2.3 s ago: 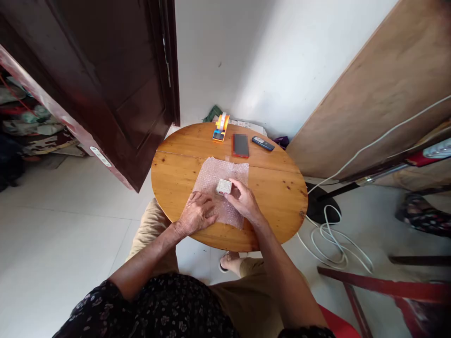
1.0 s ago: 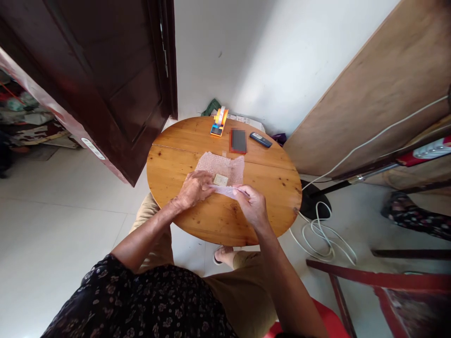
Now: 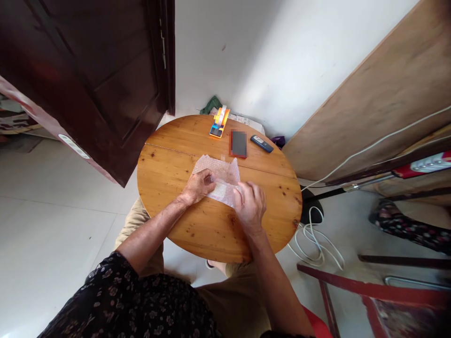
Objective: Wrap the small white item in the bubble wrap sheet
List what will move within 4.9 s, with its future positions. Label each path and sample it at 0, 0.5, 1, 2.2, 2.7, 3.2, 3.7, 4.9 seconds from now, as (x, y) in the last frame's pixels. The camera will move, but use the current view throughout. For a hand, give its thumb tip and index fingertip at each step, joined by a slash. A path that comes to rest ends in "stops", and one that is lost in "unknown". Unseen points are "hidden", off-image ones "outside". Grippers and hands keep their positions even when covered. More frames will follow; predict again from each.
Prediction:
bubble wrap sheet: (219, 181) (215, 175) (209, 175) (226, 180) (228, 180) (227, 181) (224, 176) (221, 177)
left hand: (214, 185)/(214, 181) (212, 183)/(214, 175) (193, 181)/(188, 176) (214, 189)/(216, 193) (214, 191)/(221, 191) (216, 191)/(220, 187) (219, 191)/(222, 190) (217, 187)/(221, 177)
right hand: (236, 190)/(235, 184) (217, 194)/(215, 187) (221, 193)/(210, 185) (233, 187)/(227, 177) (236, 188)/(245, 181) (232, 185)/(239, 173) (223, 176)/(226, 167) (227, 183)/(227, 170)

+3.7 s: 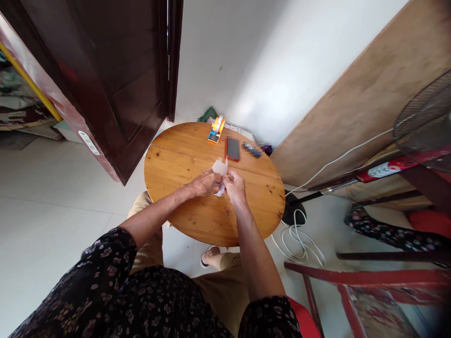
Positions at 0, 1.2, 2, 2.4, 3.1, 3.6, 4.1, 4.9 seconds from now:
bubble wrap sheet: (221, 176) (219, 176) (220, 175) (220, 175) (213, 190) (215, 186) stops
left hand: (217, 188)/(219, 187) (215, 184)/(218, 176) (216, 186)/(220, 180) (215, 185)/(214, 172) (210, 193)/(218, 180) (214, 185)/(213, 186) (218, 186)/(218, 170) (219, 185)/(217, 167)
right hand: (221, 175)/(223, 168) (224, 181)/(223, 170) (218, 166)/(222, 167) (221, 170)/(223, 171) (216, 194)/(213, 187) (220, 185)/(218, 182) (219, 185)/(220, 177) (223, 183)/(223, 175)

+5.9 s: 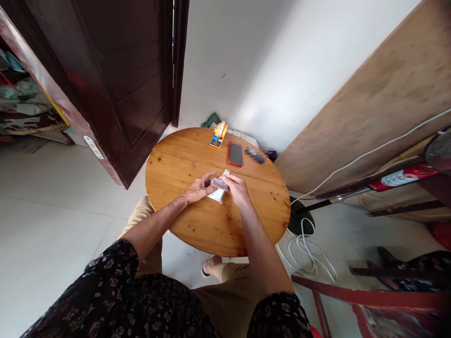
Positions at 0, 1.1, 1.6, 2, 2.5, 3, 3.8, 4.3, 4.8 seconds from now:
left hand: (219, 189)/(217, 173) (217, 186)/(215, 175) (214, 185)/(213, 171) (214, 184)/(214, 171) (212, 184)/(213, 172) (211, 183)/(213, 173) (204, 181)/(207, 168) (206, 185)/(210, 171) (200, 182)/(205, 168)
right hand: (220, 175)/(219, 179) (218, 182)/(213, 186) (218, 179)/(213, 182) (217, 182)/(211, 182) (218, 184)/(212, 182) (217, 193)/(213, 186) (214, 196)/(222, 174) (214, 194)/(219, 177) (213, 196)/(224, 175)

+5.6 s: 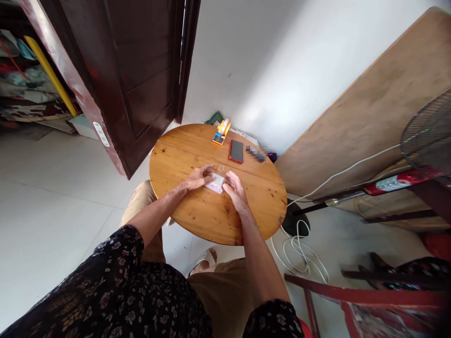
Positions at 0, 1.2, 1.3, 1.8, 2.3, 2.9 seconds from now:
right hand: (222, 184)/(226, 171) (222, 175)/(216, 172) (220, 179)/(214, 175) (219, 189)/(228, 168) (214, 184)/(221, 168) (223, 173)/(224, 167)

